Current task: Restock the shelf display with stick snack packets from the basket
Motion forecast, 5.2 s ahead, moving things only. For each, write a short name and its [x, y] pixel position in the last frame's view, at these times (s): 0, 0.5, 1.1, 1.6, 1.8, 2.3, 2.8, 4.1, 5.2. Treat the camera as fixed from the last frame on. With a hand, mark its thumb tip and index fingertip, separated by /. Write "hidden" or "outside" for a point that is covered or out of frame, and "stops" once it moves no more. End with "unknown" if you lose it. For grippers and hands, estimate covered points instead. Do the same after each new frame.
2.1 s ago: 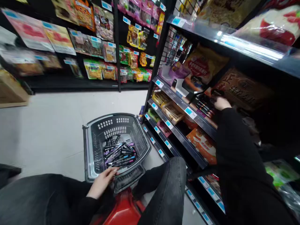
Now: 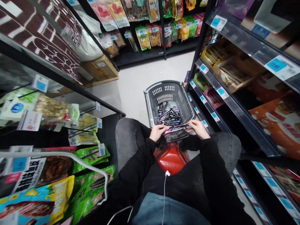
bunch of black and purple stick packets: [178, 128] [175, 133] [173, 145] [172, 136] [167, 127] [172, 122] [175, 121] hidden hidden
left hand: [170, 127]/[170, 128] [173, 135]/[174, 133] [177, 140]/[176, 141] [172, 130]/[171, 128] [166, 124]/[164, 121] [163, 122]/[162, 123] [165, 123]/[165, 123] [161, 122]/[160, 122] [169, 125]/[168, 127]
right hand: [188, 123]/[187, 124] [181, 125]/[184, 121] [176, 127]/[175, 129] [171, 129]/[174, 121] [169, 132]/[169, 131] [183, 122]/[185, 120] [189, 118]/[190, 118] [187, 115]/[190, 114] outside

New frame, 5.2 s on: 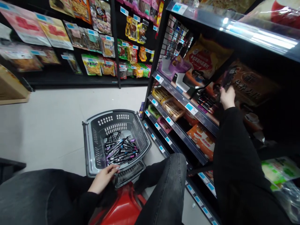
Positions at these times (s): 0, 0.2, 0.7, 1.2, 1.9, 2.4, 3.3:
bunch of black and purple stick packets: [228, 80] [190, 100] [122, 172] [125, 173] [124, 167] [126, 188] [123, 182]
left hand: [120, 167]/[119, 169] [121, 167]/[121, 167] [118, 172]/[117, 168] [120, 171]/[118, 172] [113, 167]/[112, 160] [129, 183]/[132, 174] [126, 173]/[125, 169]
right hand: [218, 89]/[219, 88] [187, 104]/[190, 98] [130, 172]/[126, 168] [130, 173]/[127, 170] [139, 158]/[139, 157] [132, 163]/[134, 160] [124, 170]/[125, 162]

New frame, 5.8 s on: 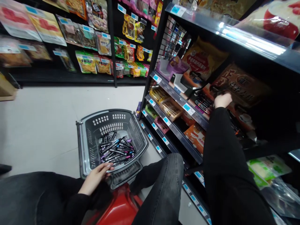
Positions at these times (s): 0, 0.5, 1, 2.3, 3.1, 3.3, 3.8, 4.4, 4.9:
bunch of black and purple stick packets: [219, 95] [130, 159] [120, 170] [119, 171] [120, 172] [120, 174] [118, 178] [120, 175] [117, 169]
left hand: [112, 165]/[112, 165] [112, 165]/[115, 165] [115, 172]/[111, 159] [117, 172]/[114, 168] [111, 172]/[110, 170] [109, 174]/[108, 173] [105, 177]/[104, 176] [105, 176]/[105, 174] [106, 170]/[104, 168]
right hand: [216, 95]/[214, 94] [129, 157]/[128, 157] [127, 175]/[125, 169] [131, 167]/[130, 169] [134, 166]/[132, 169] [133, 169]/[132, 173] [129, 173]/[130, 179] [134, 171]/[133, 174] [135, 161]/[133, 164]

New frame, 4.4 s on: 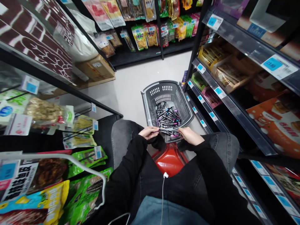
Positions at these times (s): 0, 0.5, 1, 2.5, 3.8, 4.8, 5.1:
bunch of black and purple stick packets: [169, 133] [167, 127] [169, 126] [171, 125] [171, 142] [176, 126] [177, 126]
left hand: [160, 130]/[159, 129] [160, 126]/[159, 124] [161, 125]/[159, 123] [163, 126]/[162, 127] [176, 143]/[176, 141] [168, 128]/[168, 127] [169, 128]/[168, 127]
right hand: [180, 133]/[179, 135] [181, 125]/[179, 127] [185, 122]/[182, 125] [182, 124]/[182, 125] [174, 127]/[174, 129] [191, 118]/[191, 118] [185, 120]/[188, 118]

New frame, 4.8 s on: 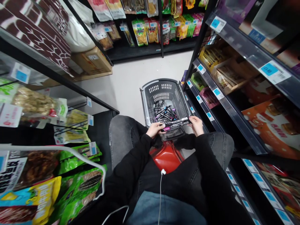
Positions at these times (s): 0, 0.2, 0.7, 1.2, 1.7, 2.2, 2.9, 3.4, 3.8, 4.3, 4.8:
bunch of black and purple stick packets: hidden hidden hidden hidden hidden hidden [169, 121] [171, 125] [172, 124] [171, 124] [172, 128]
left hand: [167, 126]/[167, 125] [168, 126]/[167, 125] [169, 127]/[168, 125] [161, 120]/[159, 120] [165, 122]/[164, 122] [165, 123]/[164, 123] [159, 120]/[162, 116] [164, 127]/[165, 123] [166, 125]/[163, 120] [164, 123]/[163, 123] [165, 124]/[164, 124]
right hand: [190, 117]/[190, 117] [184, 119]/[187, 117] [192, 115]/[190, 118] [193, 111]/[192, 111] outside unknown

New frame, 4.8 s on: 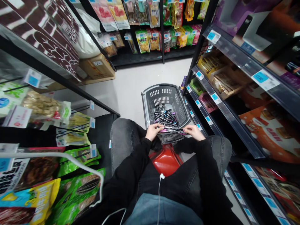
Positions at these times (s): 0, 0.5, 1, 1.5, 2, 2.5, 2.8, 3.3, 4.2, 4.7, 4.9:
bunch of black and purple stick packets: [172, 131] [170, 130] [168, 129] [169, 131] [162, 124] [161, 124] [163, 123] [165, 122] [170, 122] [170, 120] [175, 124]
left hand: [165, 127]/[164, 127] [164, 126]/[163, 125] [164, 126]/[162, 126] [163, 127]/[163, 127] [171, 132]/[168, 128] [169, 132]/[168, 129] [169, 130]/[165, 129] [170, 132]/[167, 132] [173, 136]/[170, 134] [174, 135]/[171, 134] [177, 138]/[173, 138]
right hand: [183, 130]/[183, 131] [180, 133]/[179, 131] [179, 130]/[177, 129] [177, 134]/[176, 133] [168, 134]/[167, 134] [168, 134]/[167, 135] [168, 134]/[168, 135] [168, 132]/[169, 135] [170, 130]/[172, 135] [171, 128]/[171, 130] [175, 126]/[175, 128]

